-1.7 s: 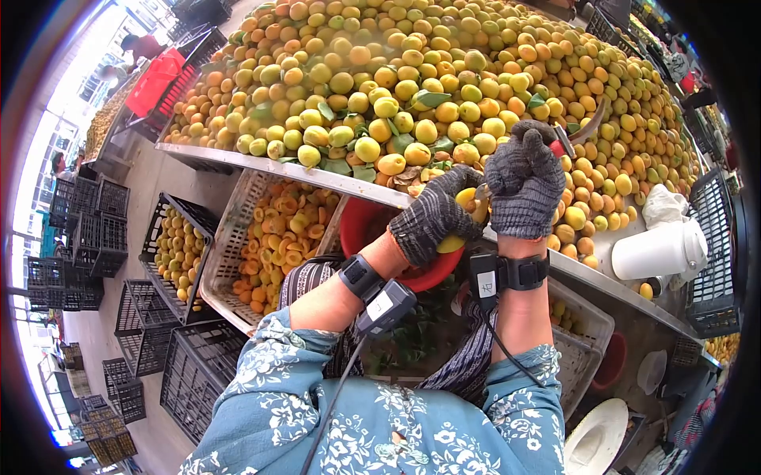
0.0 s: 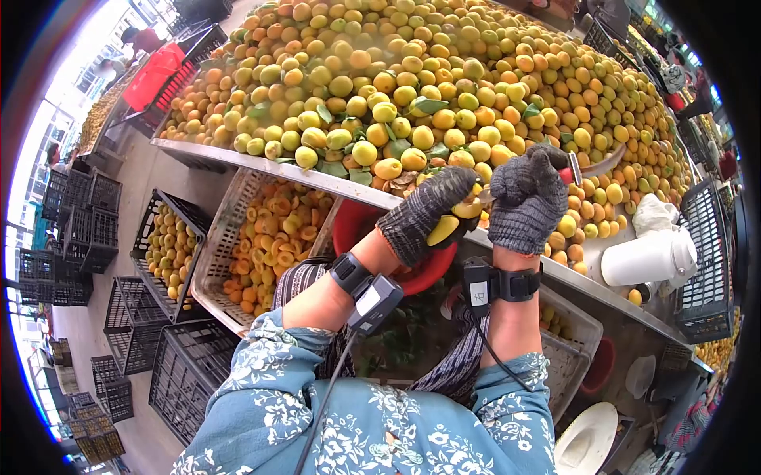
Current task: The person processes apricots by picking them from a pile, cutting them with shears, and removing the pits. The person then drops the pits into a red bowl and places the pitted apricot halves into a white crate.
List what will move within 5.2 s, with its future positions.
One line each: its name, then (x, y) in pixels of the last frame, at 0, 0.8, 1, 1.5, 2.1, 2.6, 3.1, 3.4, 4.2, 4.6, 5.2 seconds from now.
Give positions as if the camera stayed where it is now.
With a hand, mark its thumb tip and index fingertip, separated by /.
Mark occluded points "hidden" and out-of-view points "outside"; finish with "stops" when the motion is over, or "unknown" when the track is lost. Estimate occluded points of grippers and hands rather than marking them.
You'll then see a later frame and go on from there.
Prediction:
curved knife with red handle: (579, 170) (581, 178) (573, 174) (532, 166) (564, 165) (584, 175) (561, 182) (539, 175) (560, 163) (570, 169) (535, 167)
blemished orange-yellow apricot half: (471, 203) (475, 210) (470, 211) (458, 219) (466, 222) (469, 214) (469, 217) (463, 219) (460, 213) (454, 205) (461, 215)
left hand: (469, 202)/(475, 188) (467, 228)/(476, 180) (463, 227)/(473, 178) (453, 227)/(471, 200) (461, 228)/(477, 186) (459, 223)/(475, 183) (467, 224)/(478, 191) (460, 214)/(464, 202) (457, 206)/(467, 169) (450, 200)/(460, 164) (455, 199)/(463, 176)
right hand: (543, 155)/(536, 151) (519, 159)/(530, 151) (507, 160)/(519, 153) (469, 166)/(479, 157) (534, 156)/(520, 149) (542, 155)/(534, 147) (495, 166)/(506, 158) (468, 168)/(481, 158) (529, 151)/(514, 145) (516, 151)/(518, 145) (470, 156)/(484, 146)

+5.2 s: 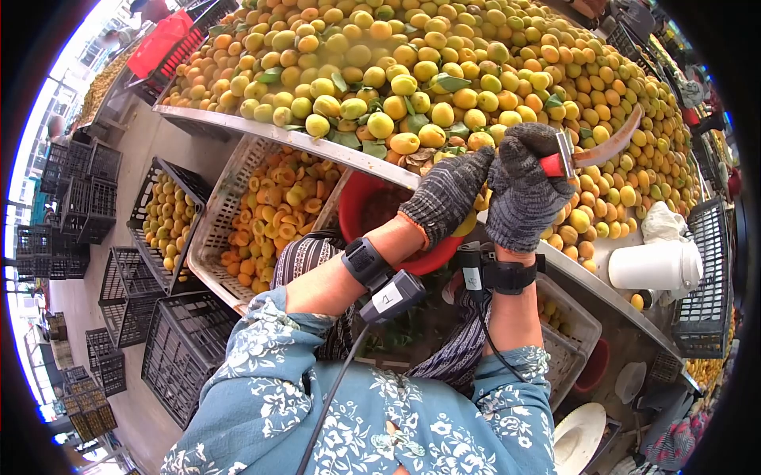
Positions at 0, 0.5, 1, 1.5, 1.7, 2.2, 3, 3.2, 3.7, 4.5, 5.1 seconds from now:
curved knife with red handle: (572, 160) (551, 151) (585, 148) (584, 160) (588, 160) (592, 149) (586, 145) (578, 144) (574, 142) (489, 134) (516, 135)
yellow-green apricot half: (465, 224) (466, 226) (467, 228) (466, 227) (464, 222) (461, 220) (455, 218) (453, 219) (450, 218) (441, 184) (404, 150)
blemished orange-yellow apricot half: (482, 199) (482, 200) (483, 200) (484, 200) (482, 196) (477, 192) (474, 196) (472, 197) (470, 199) (459, 153) (472, 152)
left hand: (477, 182)/(487, 159) (485, 186)/(492, 166) (476, 189)/(484, 160) (476, 189)/(487, 157) (472, 188)/(484, 159) (479, 154)/(493, 162) (489, 216)/(505, 175) (481, 221)/(504, 178) (480, 225)/(500, 191) (446, 121)/(452, 120) (415, 119)/(431, 123)
right hand: (506, 139)/(521, 130) (490, 137)/(502, 129) (545, 131)/(536, 129) (558, 139)/(544, 140) (557, 137)/(543, 139) (550, 133)/(541, 134) (527, 138)/(533, 134) (519, 138)/(528, 131) (509, 138)/(516, 134) (460, 147)/(464, 134) (487, 159)/(482, 143)

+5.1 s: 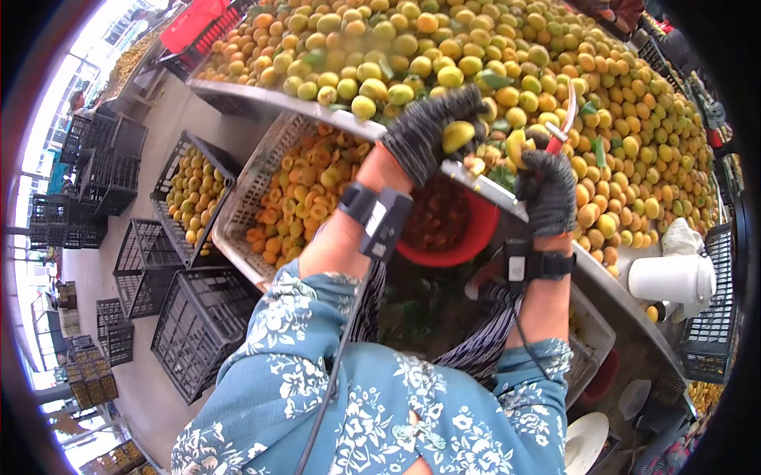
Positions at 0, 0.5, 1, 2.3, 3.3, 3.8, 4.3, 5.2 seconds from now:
curved knife with red handle: (560, 134) (478, 164) (540, 128) (628, 340) (620, 379) (618, 387) (637, 266) (600, 103)
yellow-green apricot half: (458, 135) (268, 179) (259, 178) hidden hidden hidden hidden hidden
blemished orange-yellow apricot half: (518, 146) (453, 192) (502, 147) (607, 325) (609, 363) hidden hidden hidden
left hand: (472, 107)/(485, 114) (274, 151)/(278, 150) (260, 154)/(262, 154) (326, 89)/(326, 90) (367, 63)/(365, 62) (400, 68)/(395, 66) (480, 91)/(475, 94) (474, 12)/(460, 4)
right hand: (533, 154)/(527, 138) (464, 191)/(456, 171) (510, 147)/(512, 131) (609, 330)/(614, 321) (612, 363)/(612, 367) (611, 371)/(611, 371) (624, 263)/(627, 255) (585, 100)/(581, 100)

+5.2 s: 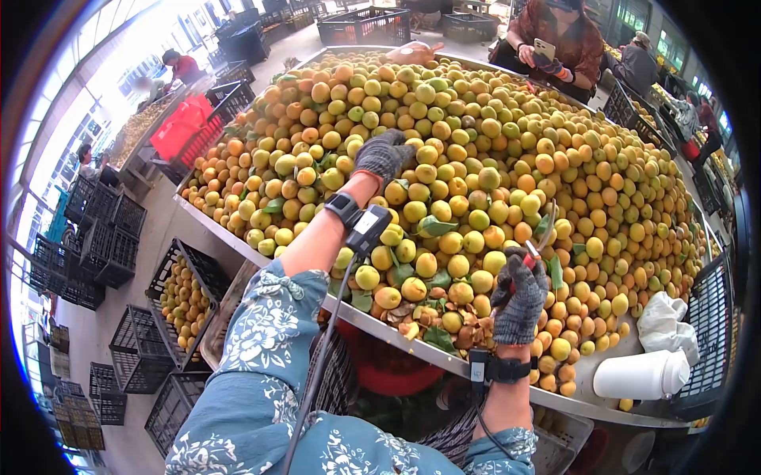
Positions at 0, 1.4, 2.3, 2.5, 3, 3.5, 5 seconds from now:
curved knife with red handle: (535, 252) (538, 251) (529, 250) (530, 251) (472, 245) (414, 271) (415, 274)
whole yellow apricot: hidden hidden (372, 170) (372, 170) (380, 215) (380, 228) (397, 251)
left hand: (414, 148)/(403, 138) (418, 145)/(408, 126) (365, 149)/(362, 138) (379, 185)/(369, 154) (388, 232)/(390, 194) (394, 251)/(397, 207) (404, 249)/(414, 234)
right hand: (516, 256)/(515, 251) (515, 256)/(515, 251) (509, 255)/(506, 250) (507, 256)/(506, 250) (470, 257)/(468, 247) (419, 281)/(410, 281) (414, 283)/(408, 289)

